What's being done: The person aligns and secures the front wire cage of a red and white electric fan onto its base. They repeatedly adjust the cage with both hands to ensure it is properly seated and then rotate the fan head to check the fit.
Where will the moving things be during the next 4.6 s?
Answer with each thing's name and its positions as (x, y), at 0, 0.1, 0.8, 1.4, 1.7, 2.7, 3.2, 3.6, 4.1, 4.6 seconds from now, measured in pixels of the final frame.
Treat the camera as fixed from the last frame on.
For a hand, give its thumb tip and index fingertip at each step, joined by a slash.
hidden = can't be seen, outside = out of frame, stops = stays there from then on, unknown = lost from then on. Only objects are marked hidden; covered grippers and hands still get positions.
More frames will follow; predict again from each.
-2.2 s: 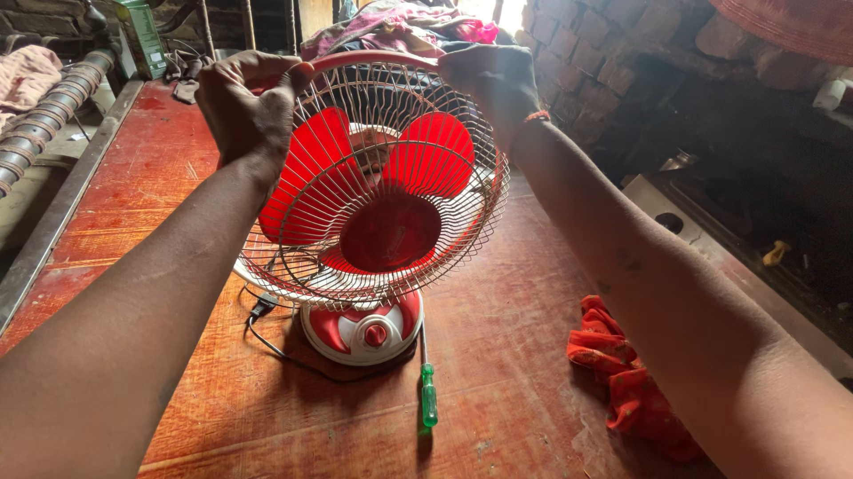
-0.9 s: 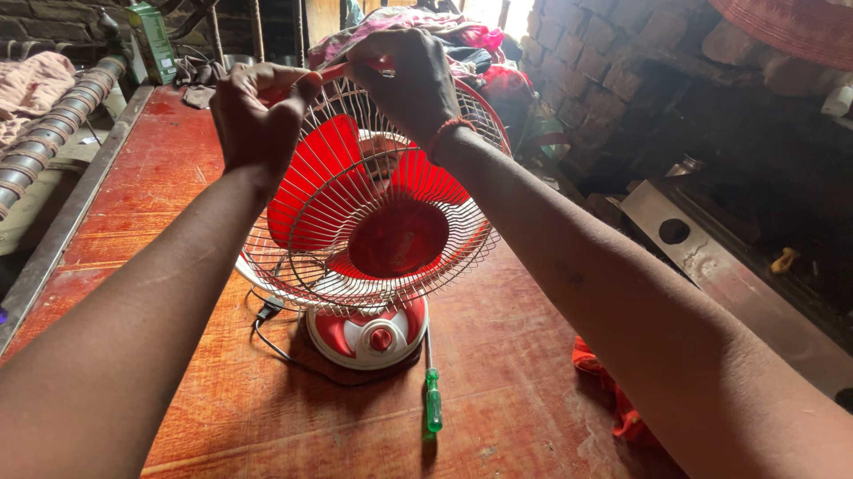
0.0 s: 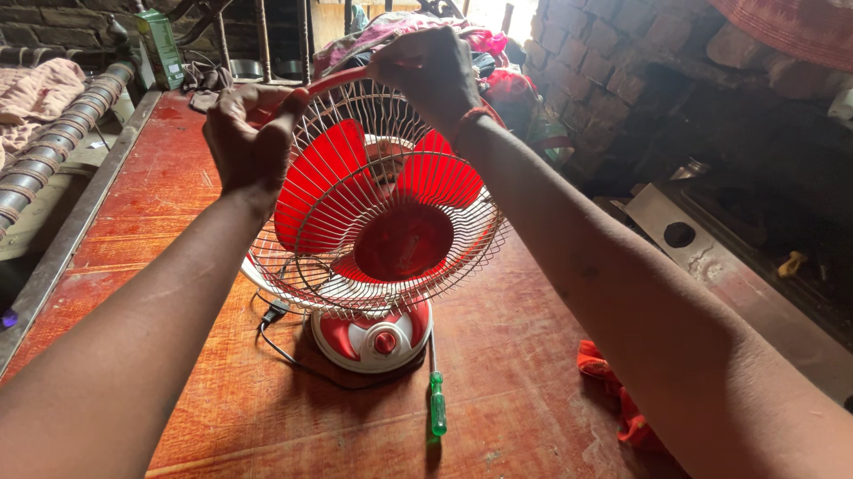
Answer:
left hand: (302, 91)/(291, 98) (294, 96)/(281, 105) (291, 99)/(279, 109) (298, 98)/(294, 103) (380, 118)/(339, 69) (402, 160)/(338, 50) (410, 157)/(346, 29) (415, 171)/(382, 38) stops
right hand: (373, 68)/(374, 59) (381, 66)/(381, 57) (404, 67)/(402, 57) (397, 66)/(392, 56) (396, 82)/(388, 52) (433, 92)/(455, 59) (429, 118)/(466, 64) (426, 136)/(471, 65) (427, 138)/(470, 70) (428, 138)/(464, 71)

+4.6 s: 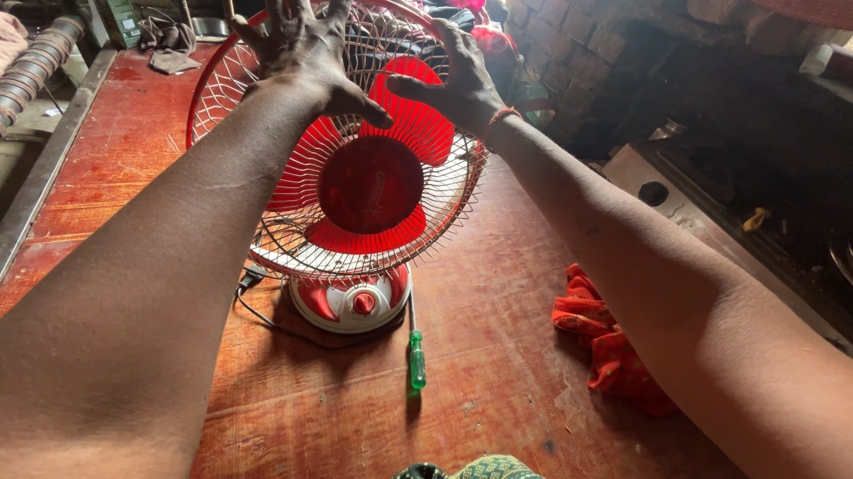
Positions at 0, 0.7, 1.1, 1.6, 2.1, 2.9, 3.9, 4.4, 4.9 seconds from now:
left hand: (378, 128)/outside (381, 123)/outside (378, 124)/outside (381, 118)/outside (376, 109)/outside (361, 129)/outside (358, 126)/outside (346, 91)/outside (338, 76)/outside
right hand: (395, 90)/(433, 16) (400, 73)/(436, 21) (432, 37)/(440, 25) (448, 32)/(449, 29) (447, 34)/(447, 30) (450, 35)/(447, 41) (450, 35)/(457, 33) stops

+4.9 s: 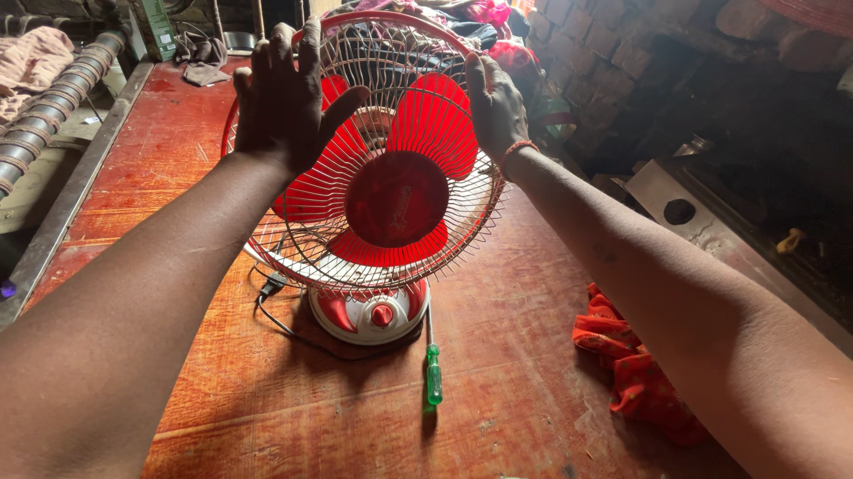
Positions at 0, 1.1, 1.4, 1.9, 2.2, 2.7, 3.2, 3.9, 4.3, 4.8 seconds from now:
left hand: (364, 96)/(306, 20) (381, 141)/(304, 16) (378, 154)/(303, 14) (377, 154)/(305, 31) (376, 153)/(304, 35) (354, 187)/(306, 33) (355, 187)/(311, 37) (361, 194)/(308, 48) (363, 204)/(312, 60) (361, 212)/(315, 70)
right hand: (473, 58)/(480, 54) (463, 55)/(446, 32) (365, 85)/(380, 28) (345, 125)/(371, 30) (344, 137)/(375, 36) (370, 189)/(375, 48) (365, 193)/(373, 50) (364, 202)/(372, 64) (360, 211)/(374, 77) (362, 216)/(378, 97)

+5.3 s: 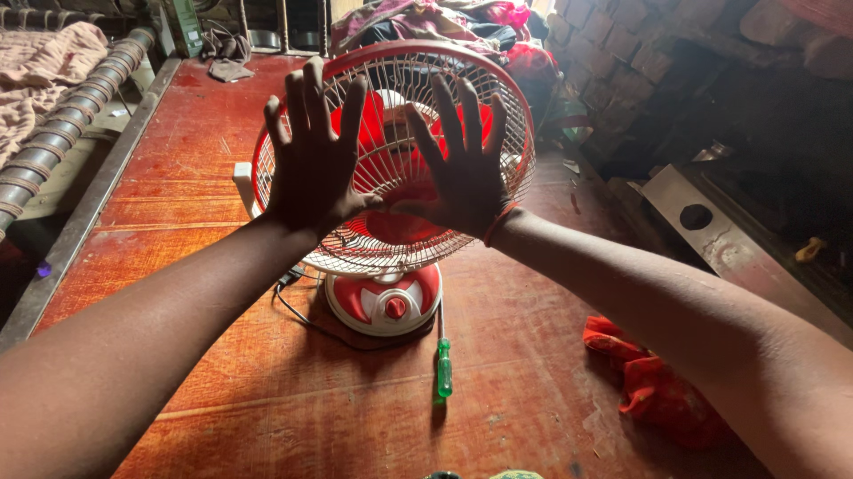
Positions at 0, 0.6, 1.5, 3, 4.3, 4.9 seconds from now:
left hand: (390, 207)/(352, 76) (397, 210)/(359, 81) (391, 186)/(351, 91) (376, 197)/(350, 105) (387, 151)/(339, 61) (382, 144)/(321, 50)
right hand: (387, 209)/(412, 102) (390, 191)/(414, 97) (375, 160)/(384, 68) (401, 152)/(411, 57) (401, 150)/(420, 64) (402, 146)/(421, 63)

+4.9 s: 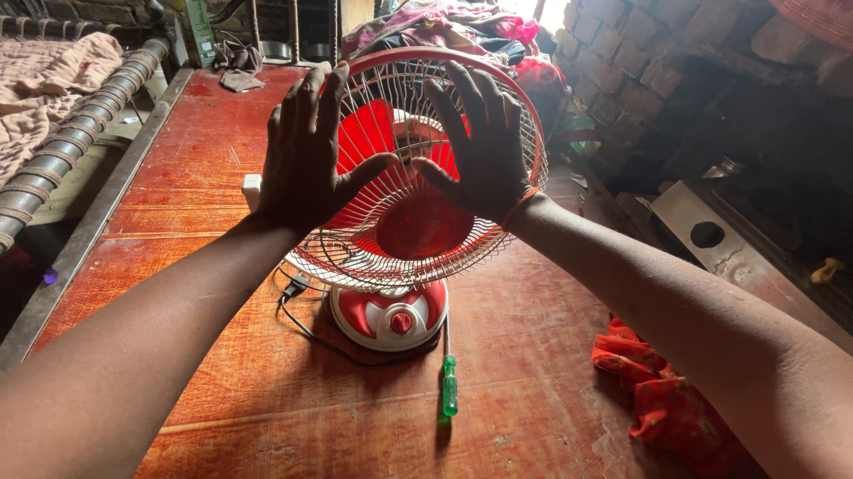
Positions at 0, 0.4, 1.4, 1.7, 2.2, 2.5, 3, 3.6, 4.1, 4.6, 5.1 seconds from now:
left hand: (394, 162)/(336, 66) (392, 162)/(336, 68) (390, 165)/(355, 79) (395, 166)/(348, 82) (395, 163)/(348, 90) (379, 145)/(348, 83) (345, 114)/(307, 73) (301, 110)/(287, 114) (296, 107)/(292, 116) (295, 107)/(285, 121) (274, 147)/(272, 144)
right hand: (414, 164)/(436, 81) (414, 164)/(435, 82) (413, 165)/(434, 84) (413, 166)/(435, 84) (413, 165)/(435, 83) (413, 164)/(435, 83) (413, 137)/(431, 63) (443, 59)/(441, 44) (444, 53)/(439, 43) stops

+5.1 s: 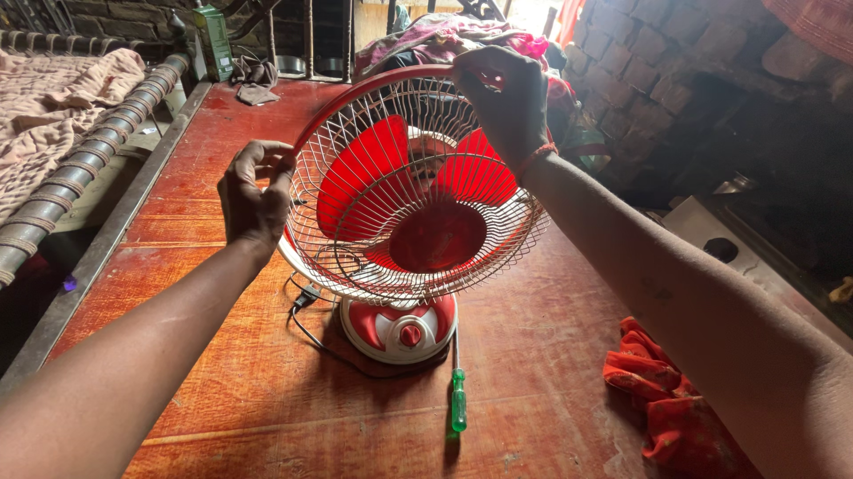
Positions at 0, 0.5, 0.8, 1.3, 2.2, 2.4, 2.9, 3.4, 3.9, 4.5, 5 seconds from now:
left hand: (291, 162)/(288, 159) (283, 174)/(284, 170) (285, 171)/(284, 170) (285, 180)/(282, 177) (295, 146)/(296, 147) (297, 139)/(296, 144) (297, 139)/(291, 146) (305, 131)/(300, 139) (351, 94)/(341, 102) stops
right hand: (460, 72)/(453, 62) (459, 73)/(453, 60) (459, 73)/(453, 61) (460, 73)/(453, 64) (456, 81)/(452, 63) (456, 80)/(453, 62) (466, 65)/(459, 60) (469, 68)/(462, 59) (493, 77)/(488, 66) (509, 87)/(505, 78) (512, 90)/(504, 84)

